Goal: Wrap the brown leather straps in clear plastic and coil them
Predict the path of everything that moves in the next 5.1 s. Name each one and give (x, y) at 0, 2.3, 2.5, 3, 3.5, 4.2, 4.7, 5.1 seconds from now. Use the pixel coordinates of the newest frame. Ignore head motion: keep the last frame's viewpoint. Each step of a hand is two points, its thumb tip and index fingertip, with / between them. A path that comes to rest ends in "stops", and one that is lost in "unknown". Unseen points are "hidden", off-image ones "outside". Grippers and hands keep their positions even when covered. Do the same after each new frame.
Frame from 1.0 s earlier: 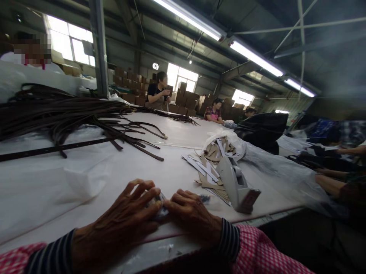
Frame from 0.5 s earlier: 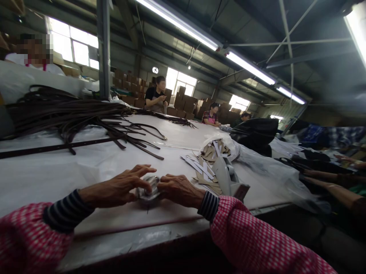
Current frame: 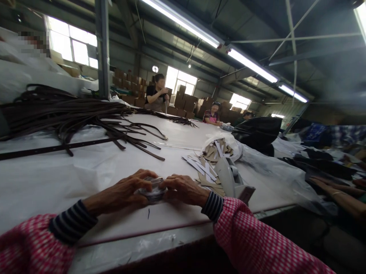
brown strap in clear plastic sleeve: (153, 190) (153, 171) (153, 171) (153, 173) (154, 179) (163, 185) (162, 188) (159, 189)
small cardboard strip: hidden (200, 160) (174, 172) (163, 174) hidden hidden hidden hidden
left hand: (146, 196)/(155, 189) (153, 164)/(156, 171) (152, 163)/(158, 168) (152, 165)/(160, 171) (156, 169)/(159, 179) (161, 192)/(165, 188) (162, 188)/(162, 186) (158, 186)/(158, 191)
right hand: (163, 196)/(160, 191) (203, 164)/(204, 167) (179, 174)/(182, 182) (160, 172)/(163, 182) (161, 173)/(158, 184) (163, 198)/(161, 200) (161, 195)/(160, 194) (158, 198)/(160, 191)

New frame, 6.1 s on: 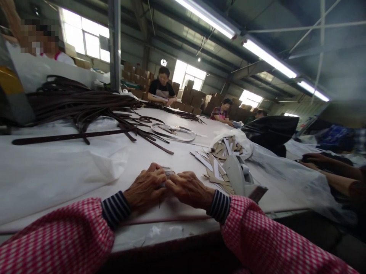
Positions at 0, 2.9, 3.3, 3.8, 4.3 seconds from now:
brown strap in clear plastic sleeve: (166, 177) hidden (167, 165) (166, 162) (163, 162)
small cardboard strip: hidden hidden (169, 165) (167, 162) (162, 162)
right hand: (171, 184)/(169, 188) (265, 201)/(270, 211) (185, 176)/(189, 183) (167, 163)/(174, 171) (165, 159)/(171, 171)

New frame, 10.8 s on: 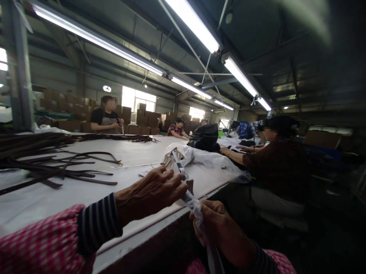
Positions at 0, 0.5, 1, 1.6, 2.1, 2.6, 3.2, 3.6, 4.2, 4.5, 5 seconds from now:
brown strap in clear plastic sleeve: (196, 209) (192, 208) (180, 218) (169, 221) (164, 205) (158, 196) (144, 223) (143, 210) (116, 185) (111, 209) (112, 201)
left hand: (177, 189)/(181, 189) (140, 202)/(143, 207) (169, 225)/(163, 244) (158, 229)/(152, 245) (147, 222)/(152, 228) (148, 197)/(157, 207) (142, 232)/(141, 231) (130, 222)/(132, 240) (109, 167)/(120, 170) (115, 207)/(116, 216) (106, 187)/(109, 210)
right hand: (198, 204)/(193, 222) (198, 200)/(211, 215) (182, 207)/(194, 214) (174, 220)/(176, 214) (175, 192)/(173, 197) (164, 186)/(162, 196) (152, 232)/(156, 238) (147, 199)/(153, 200) (122, 213)/(118, 222) (130, 218)/(134, 216) (126, 179)/(129, 172)

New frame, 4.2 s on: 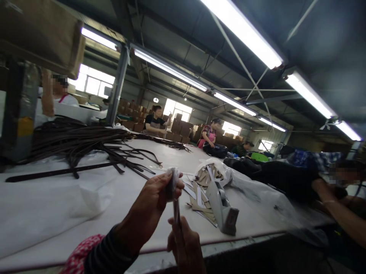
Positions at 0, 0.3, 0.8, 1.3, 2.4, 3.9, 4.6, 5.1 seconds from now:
brown strap in clear plastic sleeve: (174, 190) (167, 212) (173, 206) (161, 174) (170, 173) (150, 214) (149, 213) (154, 222)
left hand: (175, 172)/(182, 177) (171, 211)/(168, 221) (176, 192)/(172, 215) (170, 161)/(172, 166) (169, 153)/(176, 158) unknown
right hand: (177, 221)/(166, 228) (188, 233)/(184, 229) (184, 187)/(183, 180) (168, 227)/(160, 237) (166, 202)/(160, 201) (158, 233)/(154, 221) (156, 231)/(152, 222) (158, 232)/(155, 223)

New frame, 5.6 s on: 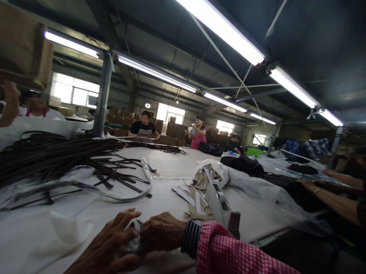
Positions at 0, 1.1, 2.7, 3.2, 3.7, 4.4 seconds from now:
brown strap in clear plastic sleeve: (135, 237) (145, 228) (143, 216) (142, 216) (143, 219) (145, 226)
small cardboard strip: hidden hidden hidden (197, 215) (155, 240) (158, 235)
left hand: (130, 254)/(140, 231) (142, 239)/(148, 235) (145, 205)/(143, 213) (143, 204)/(144, 210) (143, 204)/(149, 209) unknown
right hand: (141, 252)/(142, 244) (151, 238)/(147, 225) (202, 215)/(201, 220) (200, 211)/(200, 218) (157, 232)/(147, 244) (157, 232)/(152, 239)

